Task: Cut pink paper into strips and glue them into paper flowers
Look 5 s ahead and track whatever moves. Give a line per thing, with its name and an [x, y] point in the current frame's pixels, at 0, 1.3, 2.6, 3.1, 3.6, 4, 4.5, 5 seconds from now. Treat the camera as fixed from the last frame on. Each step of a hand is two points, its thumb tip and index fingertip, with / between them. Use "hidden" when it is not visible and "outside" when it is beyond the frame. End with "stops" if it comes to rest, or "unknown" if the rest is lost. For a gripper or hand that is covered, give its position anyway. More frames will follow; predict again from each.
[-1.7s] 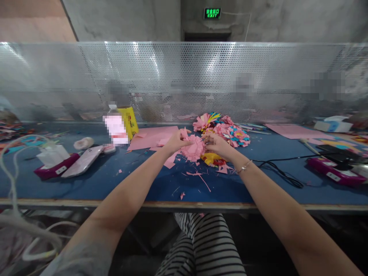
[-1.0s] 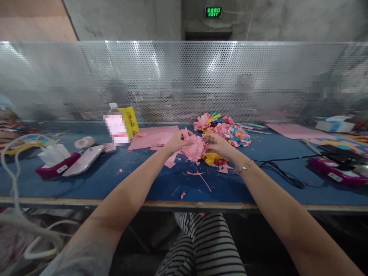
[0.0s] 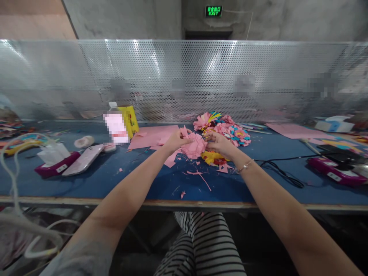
left hand: [194, 141]/[191, 134] [195, 141]/[193, 135] [190, 132]/[185, 138] [190, 133]/[186, 139] [191, 134]/[185, 140] [192, 132]/[185, 139] [192, 132]/[186, 139] [185, 127]/[186, 135]

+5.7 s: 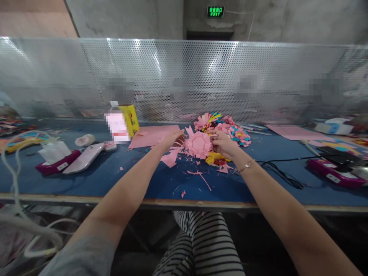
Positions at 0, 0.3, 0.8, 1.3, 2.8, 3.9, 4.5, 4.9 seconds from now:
left hand: [184, 131]/[184, 138] [190, 134]/[185, 140] [190, 142]/[187, 142] [188, 139]/[183, 139] [195, 146]/[188, 140] [193, 143]/[186, 137] stops

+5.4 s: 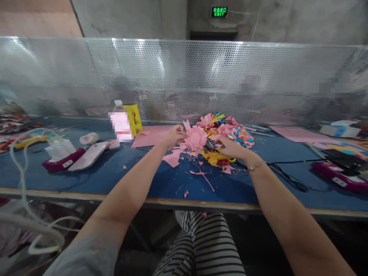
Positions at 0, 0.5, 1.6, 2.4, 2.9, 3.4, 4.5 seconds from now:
pink paper flower: [195, 138] [191, 137] [193, 158] [193, 158] [193, 158] [190, 155] [190, 157]
yellow paper flower: [216, 157] [212, 156] [216, 146] stops
left hand: [190, 137]/[181, 132] [185, 135]/[179, 130] [188, 154]/[187, 150] [177, 148]/[171, 147] [180, 157]/[173, 156] [177, 153]/[177, 150] [180, 134]/[183, 134]
right hand: [220, 151]/[215, 145] [223, 159]/[214, 154] [224, 151]/[219, 145] [221, 146]/[217, 143] [220, 146]/[217, 145] [215, 149]/[216, 146] [217, 149]/[216, 146]

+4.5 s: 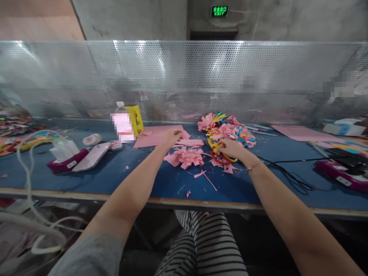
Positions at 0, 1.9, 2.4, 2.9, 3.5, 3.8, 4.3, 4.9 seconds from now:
yellow-handled scissors: [221, 155] [221, 155] [221, 155] [221, 155] [221, 155] [221, 155] [221, 155] [223, 147]
pink paper strip: [192, 142] hidden [181, 138] [181, 138] [182, 137] [186, 136] stops

